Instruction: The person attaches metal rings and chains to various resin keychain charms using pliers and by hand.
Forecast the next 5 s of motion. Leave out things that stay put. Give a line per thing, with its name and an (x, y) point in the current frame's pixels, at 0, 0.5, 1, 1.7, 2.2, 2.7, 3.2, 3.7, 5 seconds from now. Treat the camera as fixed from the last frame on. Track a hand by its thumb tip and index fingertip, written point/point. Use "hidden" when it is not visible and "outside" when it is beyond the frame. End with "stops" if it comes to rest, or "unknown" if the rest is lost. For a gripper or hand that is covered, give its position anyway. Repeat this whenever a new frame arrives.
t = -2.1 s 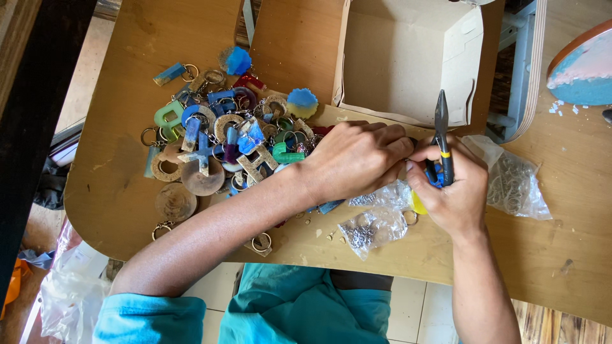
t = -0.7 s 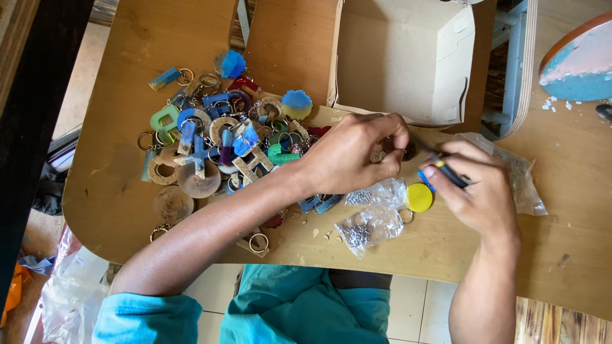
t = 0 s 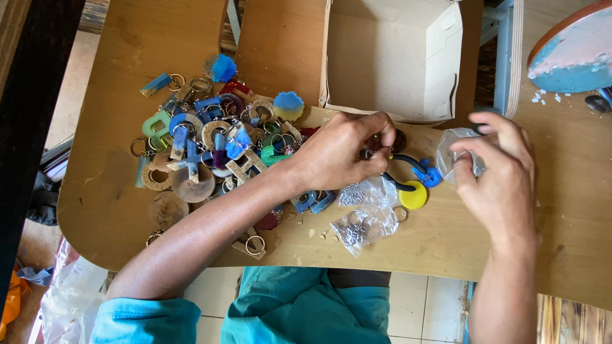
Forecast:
metal key ring with chain: hidden hidden hidden hidden hidden (363, 146) (367, 154) (371, 159) (369, 160)
metal key ring with chain: hidden hidden hidden hidden (458, 150) (400, 127) (425, 139) (460, 169) hidden
small clear bag of jump rings: (363, 229) (363, 229) (363, 229) (363, 229) (363, 229) (363, 229) (363, 229) (363, 229) (360, 207)
clear plastic bag of key rings: (461, 155) (469, 157) (483, 156) (485, 162) (496, 173) stops
left hand: (379, 154)/(385, 152) (379, 153)/(384, 151) (378, 154)/(381, 153) (376, 153)/(381, 153) (380, 155)/(382, 152) (375, 131)/(372, 131) (378, 139)/(379, 141) (372, 153)/(373, 151) (374, 152)/(375, 148)
right hand: (470, 158)/(456, 151) (490, 180)/(475, 170) (499, 168)/(493, 175) (483, 167)/(479, 165) (471, 162)/(472, 151) (416, 129)/(410, 127) (440, 140)/(440, 139) (468, 169)/(468, 165) (390, 217)/(386, 217)

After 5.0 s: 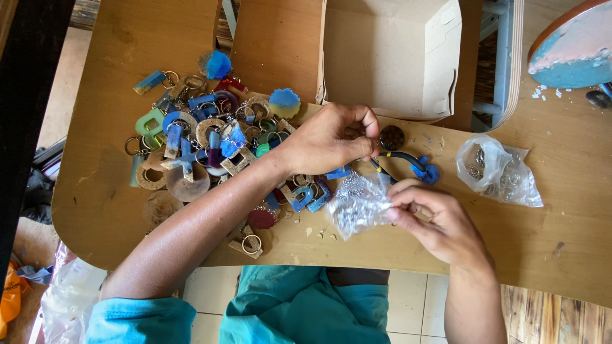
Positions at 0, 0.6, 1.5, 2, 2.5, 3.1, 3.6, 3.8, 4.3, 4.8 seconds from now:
metal key ring with chain: (369, 158) (358, 159) (375, 164) (375, 165) (374, 165) (377, 162) (384, 161) stops
small clear bag of jump rings: (360, 205) (367, 179) (369, 186) stops
tiny metal jump ring: hidden (398, 224) (398, 224) (398, 224) (401, 223) (416, 149) (391, 159) (391, 157) stops
left hand: (374, 150)/(375, 145) (374, 141)/(378, 141) (374, 156)/(376, 155) (375, 155)/(374, 155) (377, 156)/(376, 156) (382, 157)/(380, 155) (382, 162)/(382, 160) stops
right hand: (390, 215)/(386, 215) (401, 176)/(393, 176) (394, 230)/(393, 216) (410, 211)/(406, 207) (409, 225)/(410, 228) (410, 156)/(417, 150) (393, 167)/(396, 157) (396, 162)/(396, 157) (397, 155)/(394, 153) (401, 150)/(398, 149)

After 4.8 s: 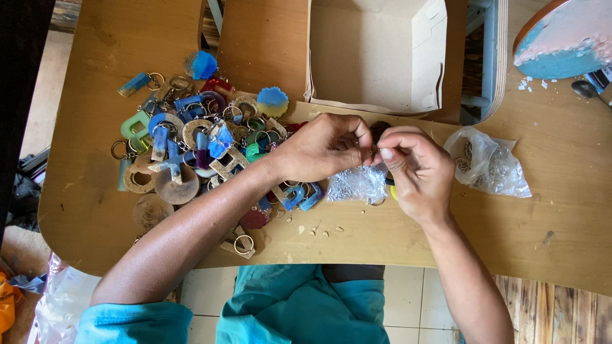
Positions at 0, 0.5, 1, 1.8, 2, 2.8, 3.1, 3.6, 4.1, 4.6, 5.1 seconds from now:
black and yellow needle-nose pliers: (389, 180) hidden hidden hidden hidden hidden hidden (387, 157) (388, 168) (394, 166) (404, 149)
metal key ring with chain: (371, 155) (371, 155) (371, 155) (372, 157) (371, 156) (374, 152) (352, 154) (368, 145) (369, 148) (369, 143) (356, 133)
tiny metal jump ring: (376, 150) (374, 151) (374, 152) (377, 153) (376, 152) (380, 150) (380, 152) (373, 135) (374, 136) (374, 136) (363, 118)
left hand: (370, 159)/(369, 155) (372, 157)/(368, 154) (370, 156)/(368, 156) (368, 160)/(372, 162) (370, 159)/(372, 159) (374, 155)/(375, 152) (374, 158)/(375, 152) (369, 136)/(369, 133) (371, 135)/(369, 134) (369, 137)/(369, 136) (358, 119)/(358, 120)
right hand: (387, 146)/(384, 145) (378, 153)/(387, 148) (377, 154)/(398, 162) (383, 159)/(380, 178) (378, 159)/(378, 170) (381, 149)/(388, 151) (383, 149)/(387, 152) (390, 173)/(385, 147) (380, 197)/(375, 162) (388, 177)/(411, 177) (418, 164)/(399, 170)

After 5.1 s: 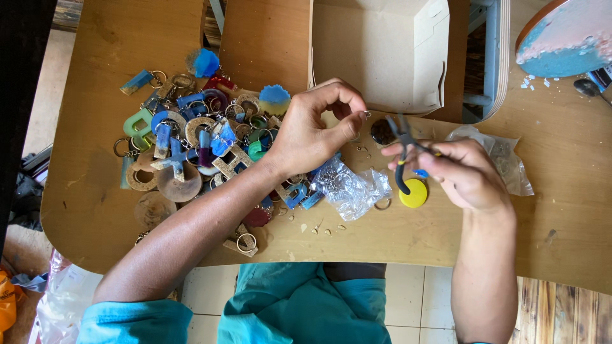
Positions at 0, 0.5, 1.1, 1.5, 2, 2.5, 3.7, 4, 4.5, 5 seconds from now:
black and yellow needle-nose pliers: (407, 145) (436, 135) (409, 142) (397, 141) (429, 126) (422, 144) (396, 147) (399, 150) (399, 151) (404, 141)
metal key ring with chain: (360, 129) (362, 131) (367, 130) (366, 130) (368, 133) (376, 153) (363, 129) stops
tiny metal jump ring: (367, 114) (370, 117) (372, 120) (371, 119) (372, 125) hidden (366, 118) (367, 124) (368, 126) (371, 115)
left hand: (361, 115)/(362, 116) (368, 118)/(366, 119) (369, 120)/(367, 122) (369, 122)/(368, 120) (369, 128)/(369, 125) (381, 143)/(386, 141) (363, 118)/(362, 120) (366, 123)/(363, 127) (367, 123)/(363, 128) (367, 114)/(366, 121)
right hand: (422, 161)/(402, 166) (454, 157)/(440, 185) (412, 161)/(393, 127) (402, 156)/(385, 133) (427, 135)/(413, 123) (398, 151)/(402, 141) (395, 150)/(395, 151) (396, 152)/(404, 159) (396, 154)/(411, 162) (402, 144)/(402, 146)

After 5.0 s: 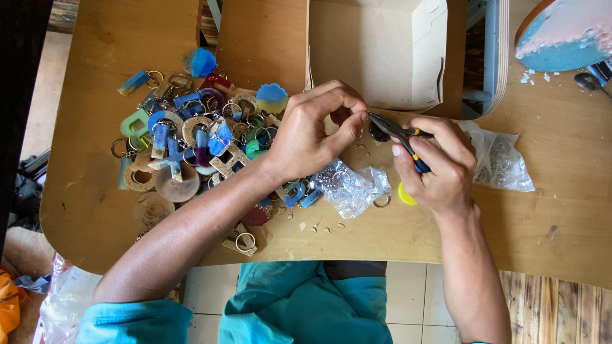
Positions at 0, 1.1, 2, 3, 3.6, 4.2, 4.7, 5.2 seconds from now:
black and yellow needle-nose pliers: (402, 139) (409, 142) (448, 144) (445, 144) (440, 146) (440, 148) (434, 152) (436, 159)
metal key ring with chain: (362, 129) (367, 136) (404, 126) (397, 131) (387, 122) (401, 137) (390, 136) (390, 136)
small clear bag of jump rings: (351, 188) (351, 188) (373, 191) (364, 170) (355, 143) (367, 143) (448, 186) (448, 186)
tiny metal jump ring: (367, 113) (375, 119) (421, 116) (416, 118) (411, 120) (418, 123) (413, 127) (401, 134)
left hand: (364, 112)/(362, 119) (372, 119)/(371, 122) (365, 181)/(383, 172) (360, 145)/(370, 138) (393, 174)/(408, 161) (436, 177)/(451, 163) (424, 174)/(432, 163) (414, 195)/(406, 182)
right hand: (399, 141)/(399, 143) (408, 144)/(418, 155) (442, 144)/(443, 150) (439, 148)/(439, 153) (432, 146)/(435, 151) (429, 148)/(436, 155) (423, 152)/(421, 147) (426, 159)/(436, 170)

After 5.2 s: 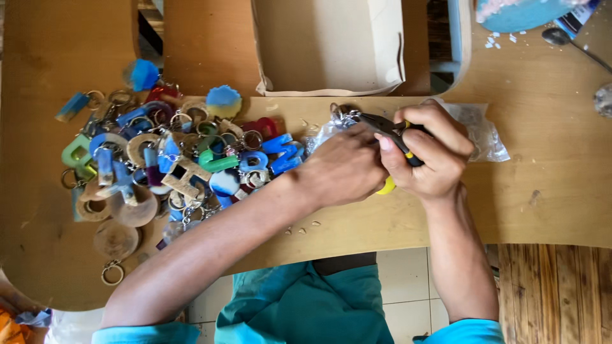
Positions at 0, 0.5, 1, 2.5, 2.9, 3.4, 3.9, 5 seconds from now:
black and yellow needle-nose pliers: (394, 134) (414, 129) (451, 121) (449, 121) (443, 121) (438, 121) (437, 122) (388, 132)
metal key ring with chain: (344, 118) (367, 122) (423, 113) (425, 123) (416, 121) (409, 118) (408, 116) (358, 124)
blue resin letter charm: hidden hidden (394, 143) (376, 85) (396, 97) (402, 97) (403, 101) (354, 117)
tiny metal jump ring: (356, 114) (373, 107) hidden (418, 104) (411, 106) (402, 106) (404, 107) (355, 118)
left hand: (387, 175)/(378, 162) (396, 171)/(373, 163) (385, 158)/(382, 143) (378, 101)/(369, 66) (393, 111)/(389, 76) (398, 108)/(394, 79) (398, 111)/(393, 83) (352, 114)/(355, 114)
right hand: (382, 136)/(398, 146) (412, 134)/(418, 143) (460, 130)/(455, 138) (458, 130)/(451, 139) (453, 130)/(447, 141) (452, 134)/(435, 137) (450, 132)/(437, 138) (389, 136)/(398, 139)

